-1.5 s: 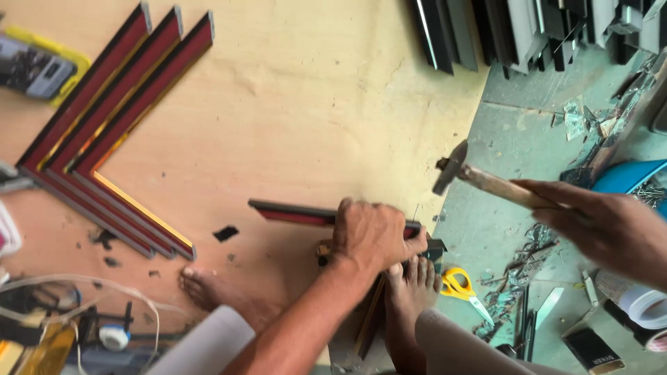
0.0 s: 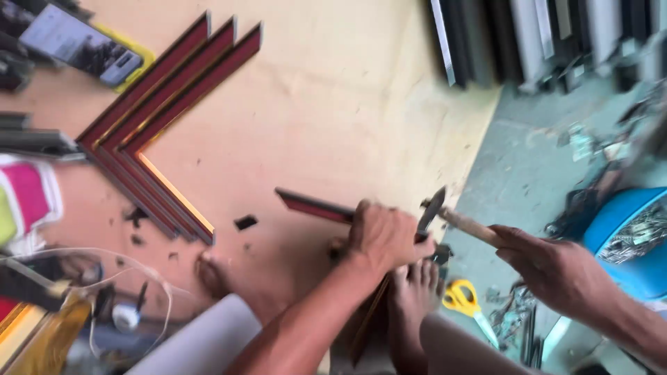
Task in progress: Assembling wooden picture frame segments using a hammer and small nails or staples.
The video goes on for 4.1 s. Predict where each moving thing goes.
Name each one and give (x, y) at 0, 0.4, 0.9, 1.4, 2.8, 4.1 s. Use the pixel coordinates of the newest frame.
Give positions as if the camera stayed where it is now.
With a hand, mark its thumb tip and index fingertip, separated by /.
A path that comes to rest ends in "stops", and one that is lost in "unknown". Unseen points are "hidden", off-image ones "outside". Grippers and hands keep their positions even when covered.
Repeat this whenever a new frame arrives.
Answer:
wooden-handled hammer: (469, 226) (503, 215) (495, 233) stops
red L-shaped frame half: (415, 237) (421, 239) (422, 238) (420, 237) (429, 239) (418, 239)
left hand: (432, 239)/(404, 242) (432, 255)/(402, 226) (413, 247)/(403, 233) (408, 247)/(407, 232) (423, 249)/(397, 241) (429, 271)/(386, 243)
right hand: (513, 251)/(509, 219) (543, 249)/(539, 225) (621, 235)/(626, 237) (408, 282)/(408, 266) (432, 222)/(432, 223) (493, 234)/(517, 214)

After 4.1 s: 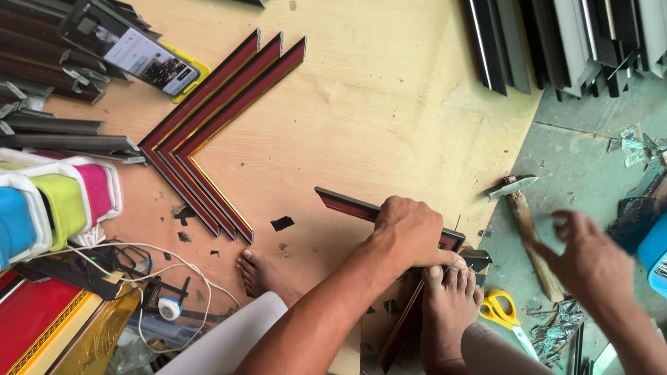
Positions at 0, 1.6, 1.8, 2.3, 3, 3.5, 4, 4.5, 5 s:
wooden-handled hammer: (525, 226) (654, 195) (646, 139) (507, 221) (581, 300) stops
red L-shaped frame half: (452, 240) (454, 232) (453, 236) (451, 232) (395, 207) (432, 190) (377, 313) (375, 310) (391, 323)
red L-shaped frame half: (182, 154) (182, 154) (182, 154) (182, 154) (182, 154) (182, 154) (152, 157) (177, 114) (220, 127)
left hand: (462, 272)/(418, 241) (468, 259)/(437, 238) (461, 240)/(435, 233) (464, 234)/(426, 236) (452, 239)/(439, 238) (464, 256)/(460, 253) (263, 82)/(257, 52) (351, 127)/(374, 107) (426, 188)/(418, 176)
right hand: (530, 241)/(558, 222) (578, 257)/(568, 238) (564, 269)/(545, 239) (572, 250)/(565, 215) (488, 176)/(480, 153) (426, 157)/(423, 162) (397, 241)/(392, 232) (412, 222)/(406, 221) (407, 240)/(405, 227)

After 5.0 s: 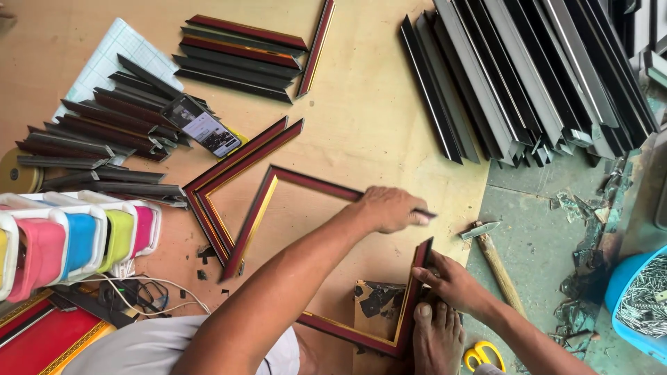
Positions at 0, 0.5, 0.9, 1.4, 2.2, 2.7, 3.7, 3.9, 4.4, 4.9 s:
red L-shaped frame half: (400, 350) (399, 352) (416, 349) stops
red L-shaped frame half: (273, 171) (282, 191) (286, 206) (288, 206) (291, 197) stops
left hand: (427, 223)/(424, 216) (430, 252)/(429, 240) (439, 249)/(439, 236) (443, 256)/(441, 243) (462, 260)/(426, 248) (464, 257)/(429, 248) (461, 261)/(430, 245) (460, 260)/(430, 246) (463, 254)/(431, 248) (463, 253)/(429, 249)
right hand: (414, 271)/(415, 263) (423, 274)/(427, 267) (433, 272)/(439, 260) (457, 242)/(449, 243) (465, 243)/(457, 243) (468, 241)/(459, 247) (452, 248)/(455, 240) (458, 252)/(457, 243) (434, 309)/(436, 294) (435, 311)/(433, 295)

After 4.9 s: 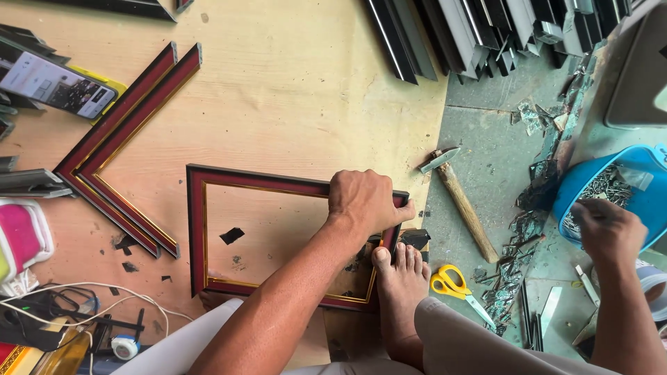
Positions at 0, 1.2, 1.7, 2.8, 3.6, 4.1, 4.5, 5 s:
wooden-handled hammer: (464, 204) (464, 204) (464, 204) (464, 204) (511, 137) (538, 120) (477, 165) (452, 118)
red L-shaped frame half: (195, 173) (192, 175) (188, 174) (189, 171) (184, 176) (174, 207) (173, 210) (170, 232)
left hand: (411, 206)/(374, 206) (414, 206)/(380, 207) (416, 208)/(378, 210) (413, 212)/(377, 208) (409, 200)/(377, 208) (408, 205)/(378, 212) (411, 203)/(378, 213) (407, 214)/(384, 217)
right hand: (386, 267)/(383, 252) (455, 161)/(451, 151) (413, 180)/(407, 181) (410, 196)/(394, 149) (385, 270)/(388, 257) (388, 281)/(396, 269) (394, 275)/(405, 264) (513, 186)/(498, 168)

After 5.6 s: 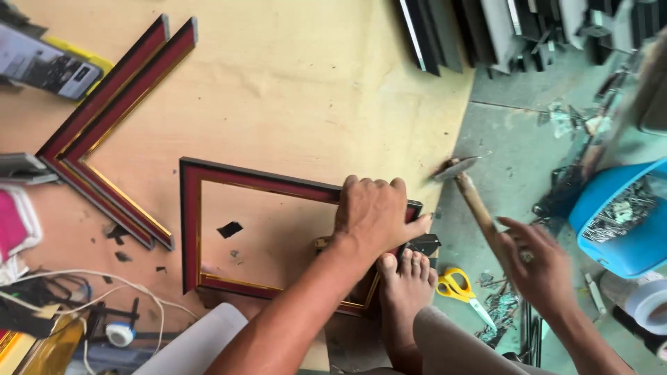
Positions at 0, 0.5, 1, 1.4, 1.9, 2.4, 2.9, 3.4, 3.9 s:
wooden-handled hammer: (478, 208) (487, 241) (487, 241) (487, 241) (487, 241) (487, 241) (487, 241) (510, 128) hidden
red L-shaped frame half: (189, 167) (194, 165) (194, 163) (198, 165) (201, 161) (201, 162) (199, 160) (192, 159) (185, 181)
left hand: (425, 219)/(390, 202) (406, 214)/(406, 198) (402, 213)/(399, 196) (403, 216)/(399, 198) (409, 215)/(384, 206) (402, 222)/(388, 198) (405, 244)/(376, 203) (430, 223)/(378, 205) (433, 205)/(393, 204)
right hand: (508, 239)/(505, 219) (604, 216)/(612, 217) (637, 200)/(651, 182) (511, 175)/(506, 169) (422, 186)/(423, 187) (422, 187)/(424, 183) (392, 258)/(406, 244) (390, 264)/(399, 254) (415, 253)/(416, 237)

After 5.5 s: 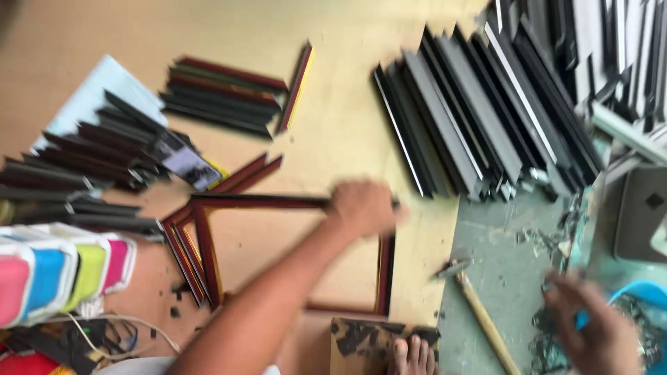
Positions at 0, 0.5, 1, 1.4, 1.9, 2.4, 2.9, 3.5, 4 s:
red L-shaped frame half: (382, 309) (425, 301) (491, 202) (472, 207) (379, 329) (458, 319) (407, 267) (416, 239) (432, 237)
red L-shaped frame half: (198, 202) (305, 1) outside outside outside (316, 115) (276, 119) (244, 120) (230, 115)
left hand: (404, 209)/(378, 208) (176, 148)/(231, 158) (299, 96)/(330, 102) (274, 96)/(306, 98) (191, 156)/(234, 169) (258, 202)/(260, 195) (276, 189)/(279, 161) (287, 169)/(289, 154) (455, 236)/(469, 200)

